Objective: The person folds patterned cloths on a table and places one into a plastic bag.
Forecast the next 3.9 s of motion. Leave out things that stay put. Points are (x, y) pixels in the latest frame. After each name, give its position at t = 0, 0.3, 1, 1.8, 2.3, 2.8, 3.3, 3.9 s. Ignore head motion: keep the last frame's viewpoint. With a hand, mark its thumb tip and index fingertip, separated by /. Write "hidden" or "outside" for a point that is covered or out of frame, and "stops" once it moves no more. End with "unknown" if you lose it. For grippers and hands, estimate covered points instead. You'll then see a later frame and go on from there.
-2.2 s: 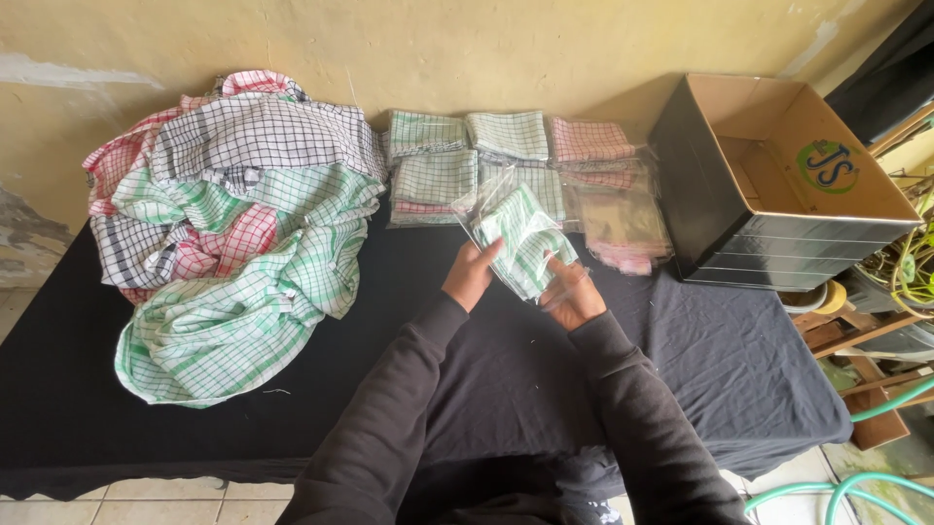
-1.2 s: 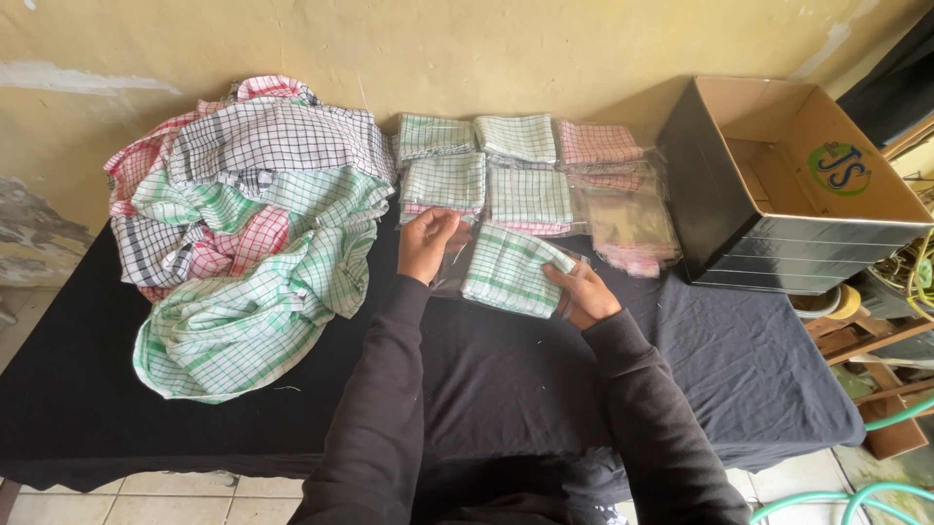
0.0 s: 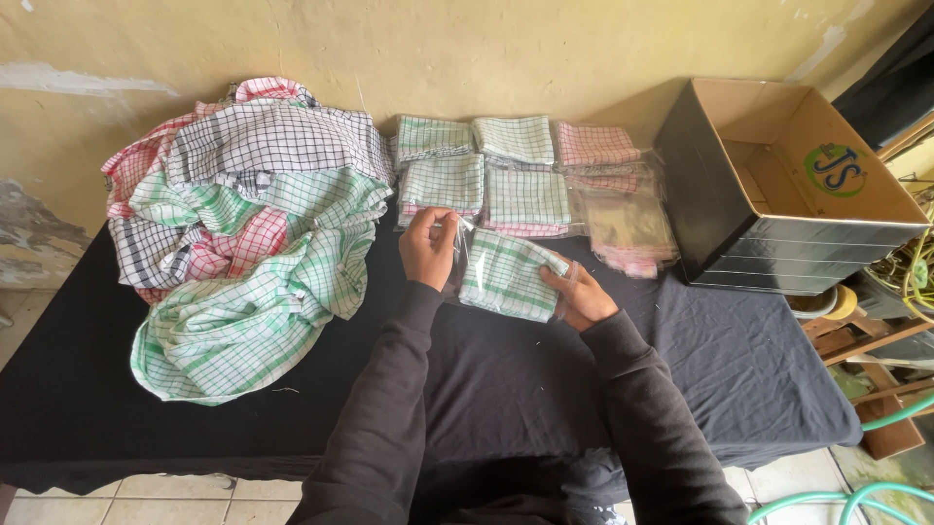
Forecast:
green checked cloth in clear plastic bag: (511, 274) (513, 275) (531, 247) (521, 249) (521, 250) (525, 251) (524, 247) (515, 244)
left hand: (452, 215)/(453, 219) (450, 211)/(456, 223) (507, 238)/(501, 209) (503, 233)/(506, 223) (464, 216)/(476, 197) (485, 226)/(487, 206) (506, 239)/(504, 224) (492, 224)/(496, 216)
right hand: (535, 268)/(522, 248) (538, 266)/(526, 251) (558, 247)/(549, 239) (533, 257)/(530, 263) (533, 254)/(529, 258) (535, 245)/(527, 249) (541, 252)/(528, 258) (531, 260)/(529, 276)

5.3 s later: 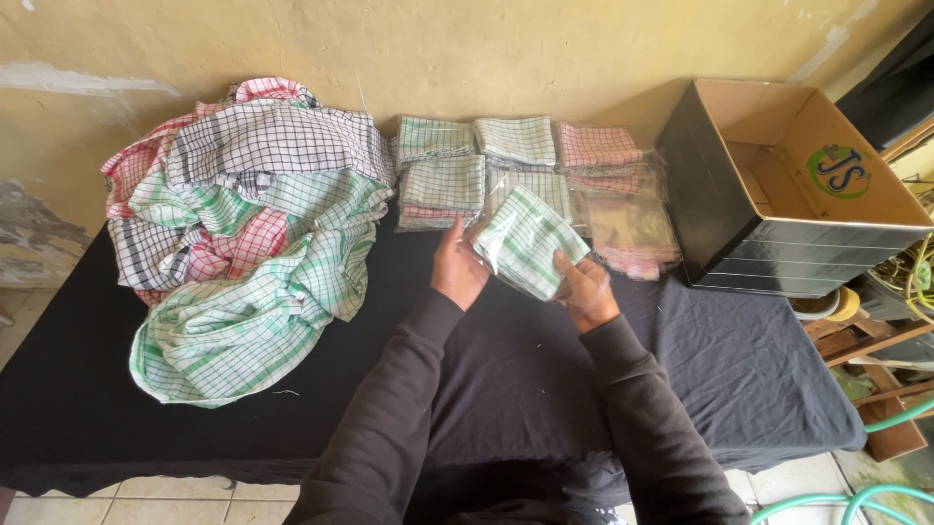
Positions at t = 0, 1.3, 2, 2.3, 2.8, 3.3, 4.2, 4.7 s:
green checked cloth in clear plastic bag: (528, 244) (552, 268) (532, 276) (535, 233) (526, 307) (517, 306) (534, 243) (528, 266)
left hand: (460, 214)/(492, 211) (537, 251)/(537, 222) (520, 226)/(525, 222) (518, 235)/(521, 229) (515, 287)/(527, 272) (508, 305)/(502, 269) (517, 213)/(511, 190) (504, 221)/(507, 215)
right hand: (554, 250)/(549, 264) (569, 231)/(572, 224) (567, 234)/(577, 232) (556, 217)/(560, 218) (598, 272)/(569, 261) (533, 298)/(538, 273) (568, 226)/(599, 164) (564, 223)/(570, 199)

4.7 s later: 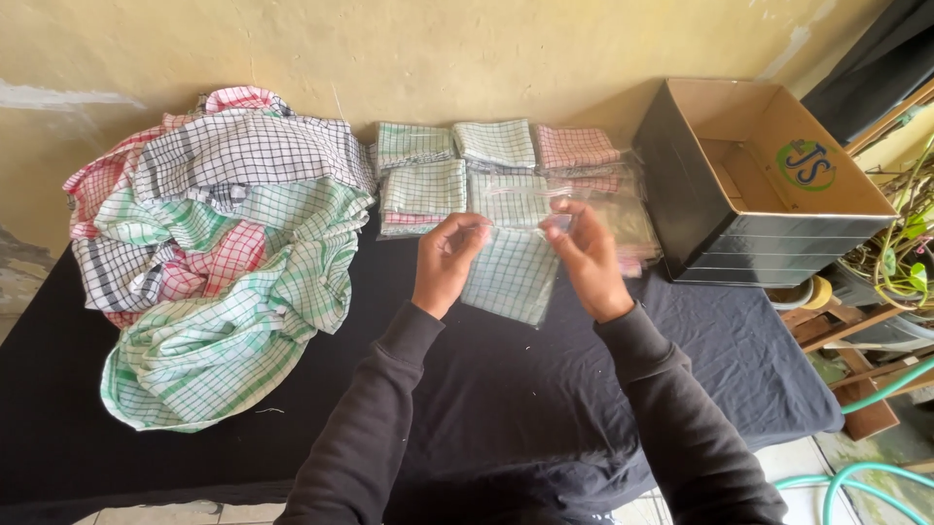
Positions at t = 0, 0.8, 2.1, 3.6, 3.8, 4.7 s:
green checked cloth in clear plastic bag: (512, 271) (531, 136) (518, 189) stops
black and white checked cloth: (248, 155) (248, 155) (248, 155) (373, 155) (425, 229) (440, 262)
left hand: (487, 228)/(489, 220) (416, 227)/(435, 224) (441, 265)/(441, 268) (372, 136)/(370, 105) (460, 202)/(464, 190) (467, 225)/(471, 207)
right hand: (546, 227)/(551, 204) (564, 158)/(563, 158) (536, 263)/(535, 271) (538, 268)/(534, 269) (527, 278)/(530, 244) (510, 279)/(515, 278)

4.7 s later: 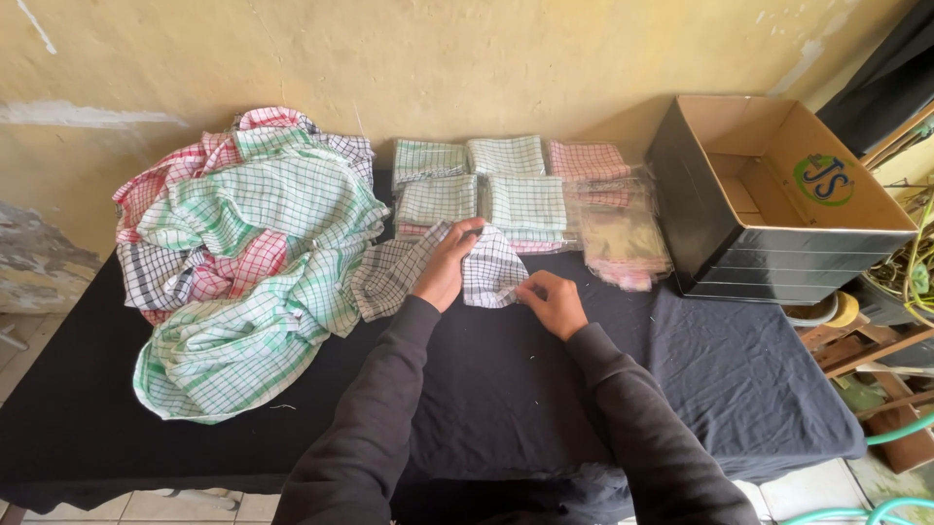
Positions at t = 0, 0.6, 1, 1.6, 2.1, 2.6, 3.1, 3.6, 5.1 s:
black and white checked cloth: (445, 270) (440, 276) (454, 266) (447, 275) (471, 262) (498, 246) (562, 244) (548, 323) (520, 372)
left hand: (473, 235)/(478, 219) (498, 287)/(505, 278) (461, 261)/(471, 240) (501, 268)/(495, 271) (462, 243)/(460, 244) (397, 198)/(402, 192) (386, 174)/(384, 187) (388, 146)/(394, 144) (372, 307)/(372, 298)
right hand: (515, 289)/(520, 288) (532, 276)/(532, 282) (568, 254)/(560, 262) (532, 278)/(548, 250) (583, 274)/(566, 257) (635, 249)/(623, 239) (771, 200)/(757, 197) (715, 166)/(712, 180) (663, 328)/(656, 320)

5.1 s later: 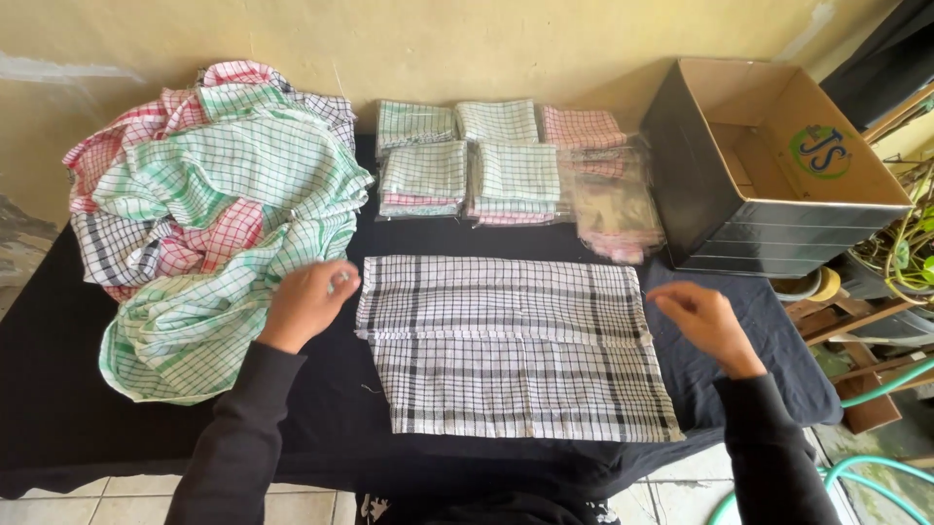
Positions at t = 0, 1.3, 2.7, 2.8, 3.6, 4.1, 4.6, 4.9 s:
black and white checked cloth: (511, 346) (508, 326) (504, 332) stops
left hand: (356, 282)/(356, 273) (373, 248)/(369, 251) (379, 252)/(367, 227) (374, 254)/(363, 228) (371, 249)/(370, 230) (380, 253)/(373, 229) (445, 278)/(427, 243) (401, 285)/(387, 253)
right hand: (656, 301)/(649, 293) (614, 251)/(630, 246) (608, 275)/(626, 248) (611, 276)/(633, 248) (617, 270)/(626, 245) (625, 263)/(626, 242) (539, 286)/(538, 253) (583, 290)/(587, 257)

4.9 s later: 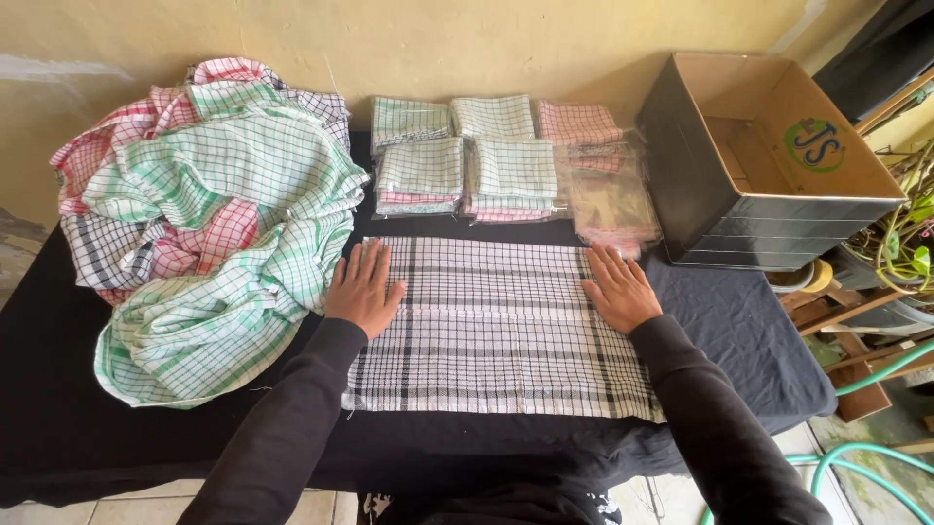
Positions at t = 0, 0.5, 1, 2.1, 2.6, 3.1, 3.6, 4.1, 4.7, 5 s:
black and white checked cloth: (499, 325) (496, 326) (499, 322) (497, 283) (496, 279) stops
left hand: (401, 282)/(386, 250) (377, 427)/(380, 392) (351, 389)/(351, 392) (373, 253)/(372, 255) (374, 241)/(374, 239) (372, 239)/(369, 240) (384, 239)/(378, 228) (440, 251)/(438, 246) (440, 240)/(437, 237) (473, 252)/(482, 248)
right hand: (583, 285)/(586, 252) (620, 407)/(606, 370) (654, 412)/(646, 403) (620, 267)/(624, 259) (615, 252)/(618, 244) (612, 248)/(613, 240) (616, 244)/(619, 234) (548, 259)/(546, 251) (550, 243)/(556, 241) (523, 259)/(518, 243)

